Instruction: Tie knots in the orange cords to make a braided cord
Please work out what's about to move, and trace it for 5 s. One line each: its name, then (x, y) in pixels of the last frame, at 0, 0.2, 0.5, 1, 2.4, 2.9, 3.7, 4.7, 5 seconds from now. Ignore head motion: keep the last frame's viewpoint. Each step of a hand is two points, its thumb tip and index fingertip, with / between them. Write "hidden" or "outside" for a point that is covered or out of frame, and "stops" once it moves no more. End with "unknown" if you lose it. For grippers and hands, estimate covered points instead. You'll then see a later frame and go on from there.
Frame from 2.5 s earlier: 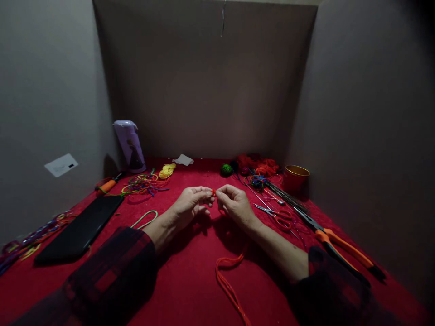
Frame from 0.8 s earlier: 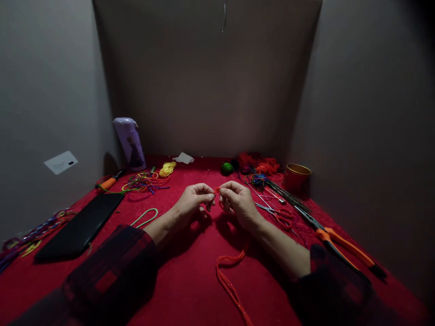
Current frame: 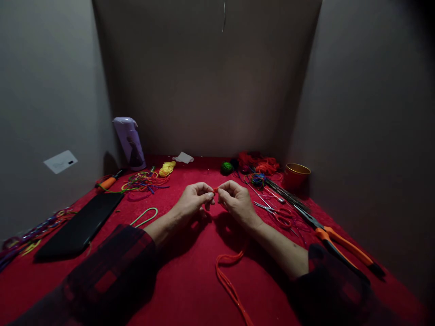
orange cords: (220, 257) (220, 257) (220, 258) (220, 257) (220, 257) (221, 258) (233, 222) stops
left hand: (218, 194)/(215, 195) (217, 195)/(214, 195) (219, 198)/(215, 194) (219, 188)/(214, 202) (214, 189)/(212, 194) (214, 186)/(212, 191) (207, 168)/(208, 171) stops
right hand: (219, 190)/(220, 194) (220, 188)/(221, 192) (219, 188)/(221, 192) (217, 194)/(216, 199) (217, 189)/(217, 195) (216, 186)/(217, 190) (212, 171)/(211, 170) (216, 169)/(211, 167) (214, 170)/(207, 169)

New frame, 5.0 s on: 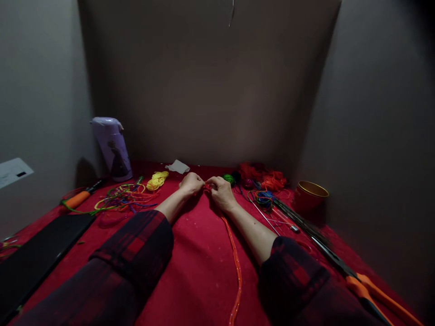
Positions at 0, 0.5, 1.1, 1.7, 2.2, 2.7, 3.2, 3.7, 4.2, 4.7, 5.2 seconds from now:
left hand: (206, 184)/(204, 187) (207, 183)/(205, 188) (206, 185)/(204, 188) (201, 184)/(203, 187) (200, 183)/(201, 185) (197, 182)/(201, 179) (204, 184)/(204, 184) (202, 185)/(204, 181) (202, 185)/(204, 182) (202, 184)/(203, 185) (203, 185)/(205, 178)
right hand: (213, 186)/(205, 184) (213, 185)/(205, 183) (209, 188)/(210, 189) stops

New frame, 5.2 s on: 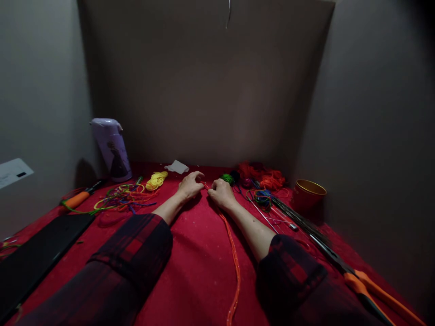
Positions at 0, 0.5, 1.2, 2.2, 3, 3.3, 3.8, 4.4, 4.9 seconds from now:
left hand: (202, 184)/(204, 178) (204, 185)/(207, 183) (203, 185)/(209, 180) (205, 185)/(209, 184) (205, 182)/(206, 183) (201, 179)/(203, 179) (194, 179)/(197, 176) (202, 182)/(203, 184) (200, 180)/(202, 180)

